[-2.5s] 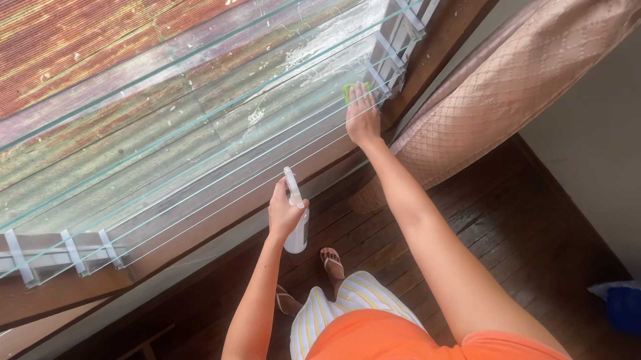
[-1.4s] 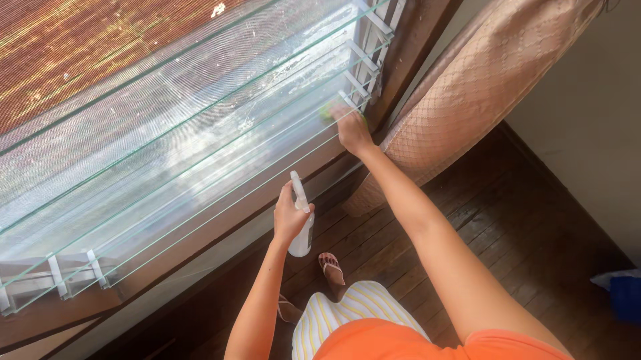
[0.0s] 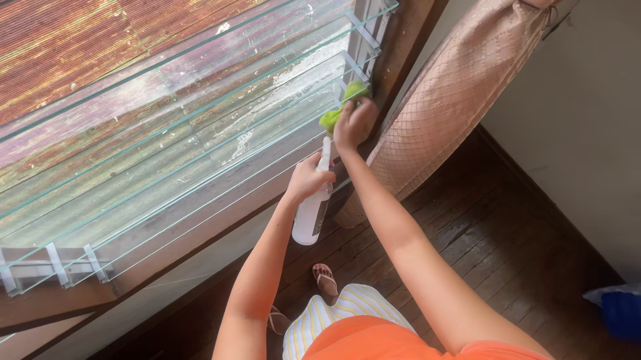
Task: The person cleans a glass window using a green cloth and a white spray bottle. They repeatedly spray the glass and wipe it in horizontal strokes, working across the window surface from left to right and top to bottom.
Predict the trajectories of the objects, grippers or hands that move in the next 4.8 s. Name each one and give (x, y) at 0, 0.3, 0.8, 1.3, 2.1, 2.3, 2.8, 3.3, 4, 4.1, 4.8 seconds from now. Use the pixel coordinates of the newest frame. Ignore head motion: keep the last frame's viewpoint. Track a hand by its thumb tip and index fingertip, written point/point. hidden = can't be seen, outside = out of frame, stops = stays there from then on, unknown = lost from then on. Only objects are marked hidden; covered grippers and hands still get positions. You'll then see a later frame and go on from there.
white spray bottle: (314, 202) (294, 210) (284, 215) (286, 222) (260, 244) (256, 248) (225, 259) (233, 261) (181, 299) (176, 304) (162, 323)
green cloth: (342, 106) (318, 111) (331, 86) (332, 95) (330, 102) (327, 106) (237, 161) (309, 111) (168, 193) (145, 207) (118, 227)
left hand: (333, 177)/(330, 164) (308, 191)/(302, 170) (297, 197)/(289, 173) (298, 205)/(291, 180) (268, 217)/(265, 206) (263, 223)/(259, 208) (228, 236)/(213, 219) (239, 232)/(234, 221) (176, 274)/(155, 264) (170, 280)/(149, 271) (158, 299)/(138, 289)
right hand: (349, 102)/(358, 94) (302, 124)/(302, 100) (326, 101)/(333, 76) (327, 107)/(330, 83) (322, 112)/(325, 91) (309, 112)/(317, 89) (219, 175)/(213, 147) (302, 120)/(305, 97) (148, 215)/(140, 185) (126, 233)/(115, 204) (131, 238)/(101, 244)

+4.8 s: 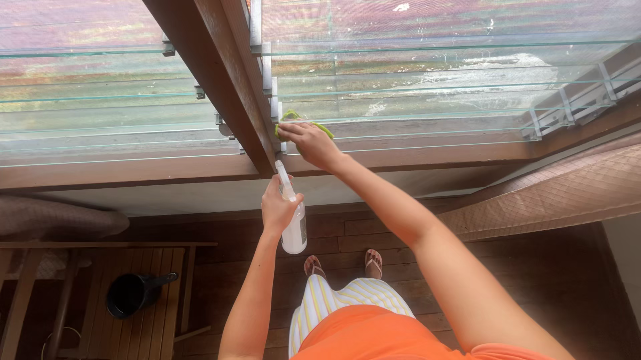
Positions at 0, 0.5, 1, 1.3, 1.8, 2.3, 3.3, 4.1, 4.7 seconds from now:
white spray bottle: (293, 216) (295, 216) (298, 216) (305, 213) (302, 211) (308, 210) (391, 195) (359, 197) (308, 204)
green cloth: (298, 124) (316, 116) (297, 110) (342, 107) (341, 118) (309, 118) (518, 113) (434, 106) (331, 115)
left hand: (300, 196)/(289, 180) (303, 196)/(292, 179) (307, 196)/(295, 178) (313, 194)/(303, 176) (309, 193)/(297, 174) (315, 191)/(303, 171) (404, 180)/(397, 157) (366, 179)/(357, 160) (313, 186)/(300, 166)
right hand: (300, 138)/(281, 130) (296, 119)/(282, 111) (295, 124)/(278, 110) (348, 123)/(335, 106) (332, 127)/(330, 110) (310, 136)/(298, 116) (515, 135)/(517, 106) (414, 119)/(423, 95) (308, 130)/(312, 104)

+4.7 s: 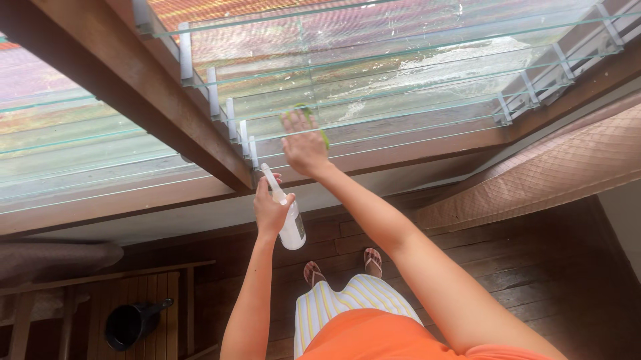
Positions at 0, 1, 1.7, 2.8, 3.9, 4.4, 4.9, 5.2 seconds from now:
white spray bottle: (288, 215) (341, 207) (377, 197) (383, 201) (450, 179) (455, 167) (422, 174) (398, 173)
green cloth: (304, 122) (371, 117) (482, 104) (485, 94) (540, 117) (562, 75) (498, 70) (448, 88)
left hand: (292, 196)/(277, 177) (348, 188)/(339, 166) (387, 183)/(381, 160) (393, 186)/(386, 161) (487, 160)/(488, 147) (490, 139)/(487, 132) (446, 147)/(442, 138) (417, 154)/(410, 135)
right hand: (283, 139)/(284, 113) (366, 132)/(361, 107) (471, 112)/(481, 92) (473, 103)/(493, 79) (554, 121)/(563, 102) (576, 80)/(586, 67) (483, 80)/(507, 60) (418, 98)/(422, 71)

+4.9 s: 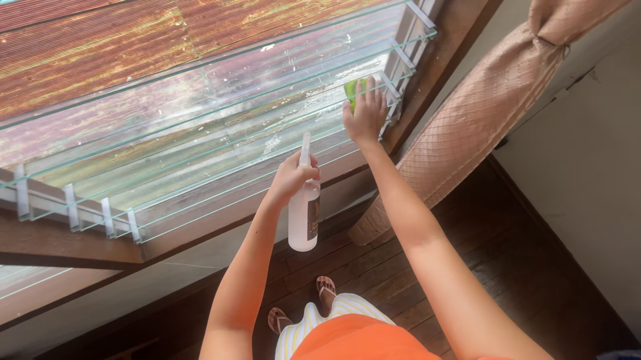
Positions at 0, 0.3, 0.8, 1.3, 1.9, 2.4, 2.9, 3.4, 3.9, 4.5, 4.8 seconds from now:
white spray bottle: (303, 203) (278, 209) (278, 214) (291, 212) (280, 215) (263, 230) (243, 231) (211, 239) (194, 246) (167, 268) (165, 271)
green cloth: (356, 92) (315, 118) (374, 95) (368, 89) (373, 91) (317, 119) (289, 130) (304, 109) (219, 150) (190, 161) (143, 178)
left hand: (316, 174)/(314, 166) (290, 187)/(281, 171) (290, 195)/(283, 177) (305, 195)/(298, 174) (292, 198)/(284, 178) (279, 202)/(277, 187) (251, 205)/(241, 188) (214, 216)/(199, 197) (196, 221)/(177, 202) (170, 241)/(142, 226) (167, 246)/(138, 230)
right hand: (347, 104)/(361, 82) (292, 132)/(288, 108) (354, 100)/(358, 76) (360, 100)/(367, 77) (357, 91)/(363, 73) (303, 124)/(299, 105) (265, 134)/(267, 110) (298, 118)/(297, 94) (203, 166)/(198, 134) (172, 173)/(165, 145) (125, 195)/(106, 173)

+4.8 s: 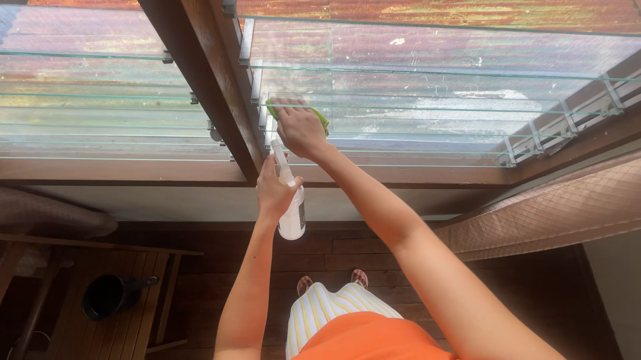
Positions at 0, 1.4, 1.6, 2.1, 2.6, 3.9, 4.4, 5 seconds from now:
white spray bottle: (290, 200) (287, 205) (287, 206) (289, 203) (308, 198) (339, 187) (344, 191) (330, 195)
green cloth: (298, 114) (309, 110) (305, 108) (311, 111) (365, 116) (450, 115) (516, 117) (459, 120)
left hand: (301, 180)/(284, 156) (298, 184)/(282, 160) (298, 185)/(283, 160) (299, 185)/(285, 160) (319, 179)/(308, 155) (351, 169)/(347, 144) (357, 172)/(352, 147) (343, 176)/(336, 151)
right hand: (280, 123)/(274, 98) (282, 104)/(275, 93) (284, 109)/(279, 105) (284, 106)/(281, 101) (363, 121)/(357, 104) (447, 118)/(444, 99) (508, 120)/(517, 99) (454, 132)/(447, 107)

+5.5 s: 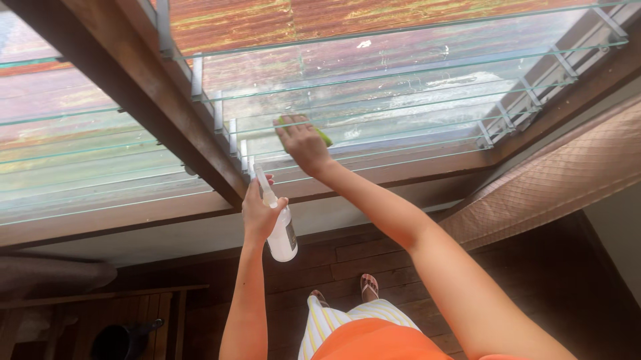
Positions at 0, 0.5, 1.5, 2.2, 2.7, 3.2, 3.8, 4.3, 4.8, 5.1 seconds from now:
white spray bottle: (278, 222) (282, 222) (373, 201) (456, 171) (439, 176) (395, 185) (330, 197) (288, 209) (261, 209) (256, 213)
green cloth: (302, 131) (264, 133) (492, 108) (550, 109) (549, 90) (506, 86) (441, 79) (368, 85) (285, 94) (244, 102)
left hand: (284, 199)/(270, 177) (287, 199)/(272, 176) (389, 187)/(383, 161) (504, 149)/(504, 135) (475, 152)/(469, 144) (428, 160)/(428, 144) (349, 168)/(345, 159) (300, 176)/(298, 167) (266, 178)/(256, 165) (263, 185)/(252, 169)
right hand: (290, 139)/(278, 120) (256, 152)/(251, 124) (490, 109)/(496, 88) (575, 113)/(572, 91) (578, 88)/(578, 68) (529, 80)/(529, 70) (448, 63)/(448, 60) (367, 76)/(366, 70) (270, 94)/(273, 95) (248, 114)/(232, 106)

